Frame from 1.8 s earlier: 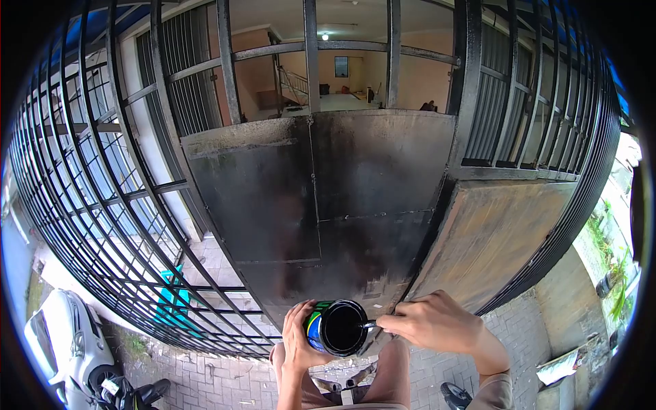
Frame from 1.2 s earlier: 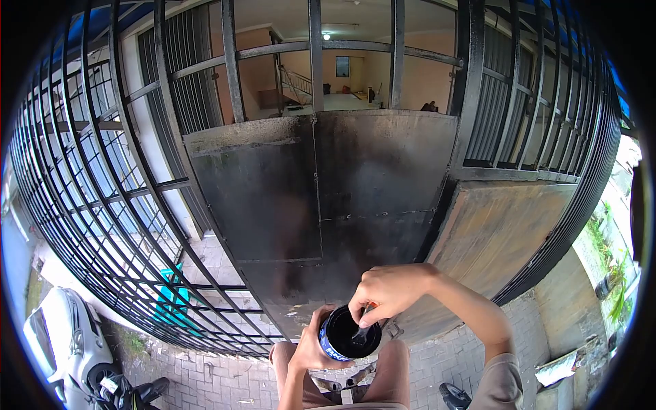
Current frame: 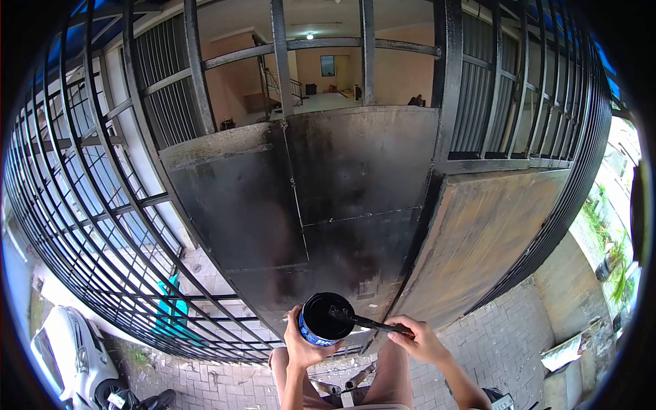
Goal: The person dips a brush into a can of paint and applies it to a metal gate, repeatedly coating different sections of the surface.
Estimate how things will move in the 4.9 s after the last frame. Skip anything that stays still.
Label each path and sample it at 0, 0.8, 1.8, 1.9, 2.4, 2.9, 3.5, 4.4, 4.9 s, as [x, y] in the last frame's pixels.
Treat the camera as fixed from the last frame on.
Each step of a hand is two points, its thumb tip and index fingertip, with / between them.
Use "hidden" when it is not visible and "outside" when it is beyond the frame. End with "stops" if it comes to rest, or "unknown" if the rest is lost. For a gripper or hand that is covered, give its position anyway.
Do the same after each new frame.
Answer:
blue can of black paint: [325, 320] [344, 302] [347, 310] [348, 309] [352, 310] stops
black paintbrush with orange tip: [369, 323] [388, 295] [399, 287] [397, 294] [402, 292] [398, 298] [412, 281] [410, 285] [392, 309]
left hand: [341, 339]/[304, 306] [361, 319]/[323, 291] [364, 329]/[334, 300] [366, 329]/[337, 300] stops
right hand: [390, 333]/[388, 328] [392, 311]/[390, 311] [403, 302]/[404, 306] [400, 304]/[400, 307] [406, 302]/[406, 307] [398, 307]/[396, 311] [413, 297]/[412, 302] [412, 298]/[411, 303] [395, 319]/[395, 324]

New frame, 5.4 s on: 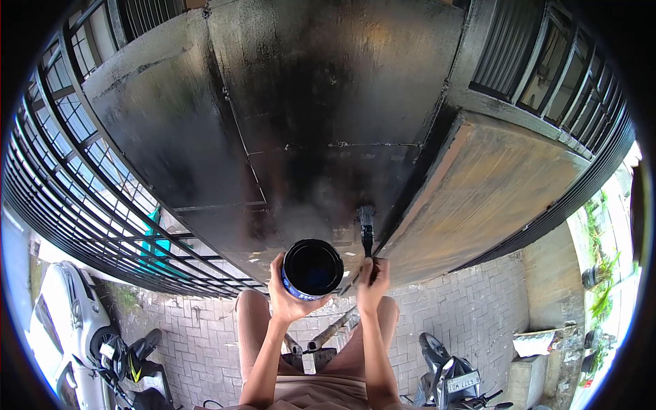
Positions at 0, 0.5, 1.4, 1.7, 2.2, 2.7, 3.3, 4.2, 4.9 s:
blue can of black paint: [312, 271] [308, 270] [299, 268] [300, 269] [295, 270] [286, 268] [281, 270] [289, 273] [288, 274]
black paintbrush with orange tip: [367, 239] [358, 256] [354, 259] [355, 244] [345, 267] [358, 223] [358, 245] [368, 242] [354, 269]
left hand: [329, 294]/[287, 253] [326, 293]/[284, 252] [321, 295]/[286, 256] [319, 295]/[286, 257] [315, 294]/[280, 255] [310, 296]/[270, 254] [306, 295]/[258, 255] [312, 299]/[264, 256] [310, 301]/[263, 255]
right hand: [370, 262]/[370, 268] [362, 270]/[362, 274] [355, 269]/[358, 275] [356, 264]/[359, 269] [345, 278]/[349, 283] [359, 247]/[365, 251] [361, 256]/[363, 261] [372, 256]/[374, 262] [358, 283]/[361, 286]

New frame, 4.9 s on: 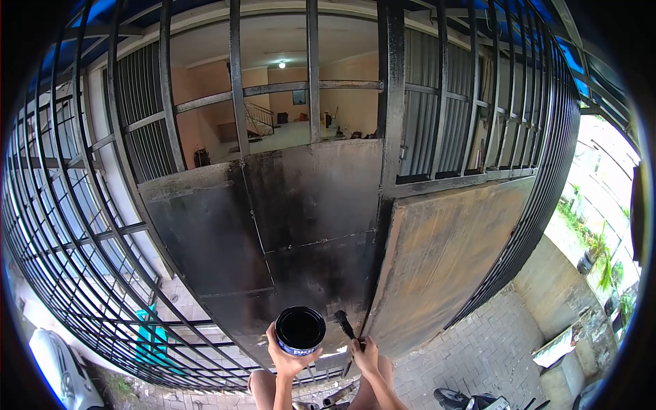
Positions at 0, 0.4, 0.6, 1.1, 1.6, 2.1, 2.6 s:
black paintbrush with orange tip: [348, 330] [371, 321] [388, 335] [409, 330] [404, 329] [408, 324] [359, 304]
right hand: [354, 340]/[357, 343] [382, 335]/[380, 332] [398, 353]/[402, 343] [434, 349]/[432, 350] [438, 346]/[436, 339] [433, 349]/[433, 335] [389, 334]/[381, 320]

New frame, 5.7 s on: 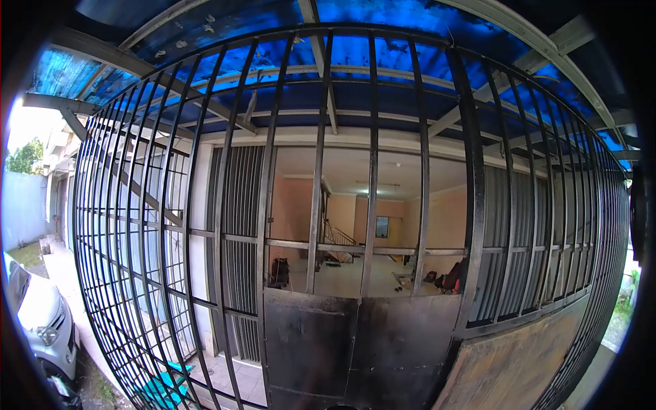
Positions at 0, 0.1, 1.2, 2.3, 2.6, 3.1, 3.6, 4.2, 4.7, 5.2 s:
black paintbrush with orange tip: hidden hidden outside outside outside outside outside outside outside [282, 404]

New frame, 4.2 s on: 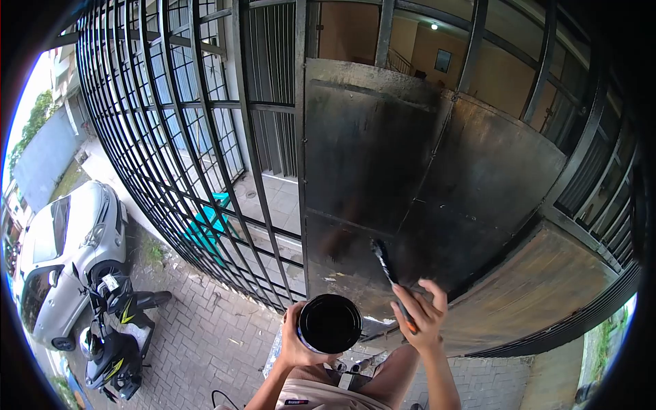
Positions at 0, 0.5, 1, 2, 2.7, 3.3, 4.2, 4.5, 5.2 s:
blue can of black paint: [328, 325] [276, 328] [281, 322] [304, 327] [298, 318] [279, 304] [275, 307] [273, 308] [270, 309]
black paintbrush with orange tip: [391, 277] [320, 257] [320, 240] [338, 327] [343, 308] [329, 258] [321, 247] [314, 274] [316, 271]
left hand: [337, 352]/[308, 304] [294, 353]/[255, 310] [296, 347]/[260, 302] [305, 344]/[278, 300] [304, 342]/[271, 294] [293, 324]/[255, 288] [291, 327]/[251, 291] [288, 330]/[250, 292] [285, 331]/[246, 293]
right hand: [393, 304]/[396, 289] [322, 280]/[317, 263] [324, 259]/[321, 247] [326, 333]/[322, 324] [354, 292]/[343, 303] [333, 275]/[333, 263] [323, 267]/[319, 256] [319, 288]/[316, 278] [318, 290]/[315, 278]

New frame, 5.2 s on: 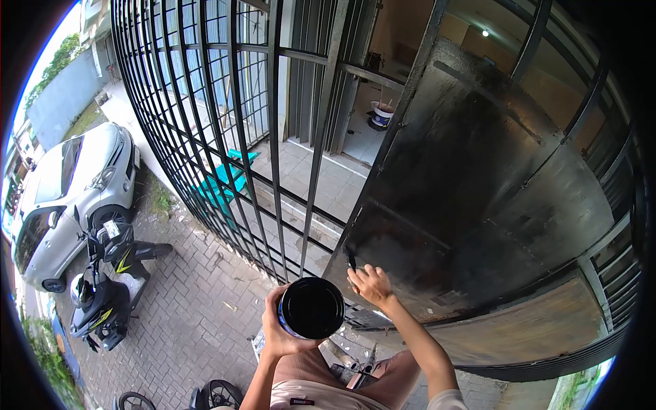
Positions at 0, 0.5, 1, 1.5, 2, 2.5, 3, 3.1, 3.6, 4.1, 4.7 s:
black paintbrush with orange tip: [353, 263] [346, 267] [351, 263] [369, 264] [366, 261] [357, 273] [359, 269] [355, 270] [373, 257] [359, 259] [360, 260]
right hand: [351, 284]/[350, 271] [346, 287]/[344, 275] [349, 284]/[349, 270] [366, 285]/[368, 270] [361, 281]/[364, 267] [351, 291]/[355, 280] [355, 288]/[357, 277] [350, 287]/[354, 281] [367, 283]/[371, 267] [353, 274]/[359, 269] [359, 278]/[358, 266]

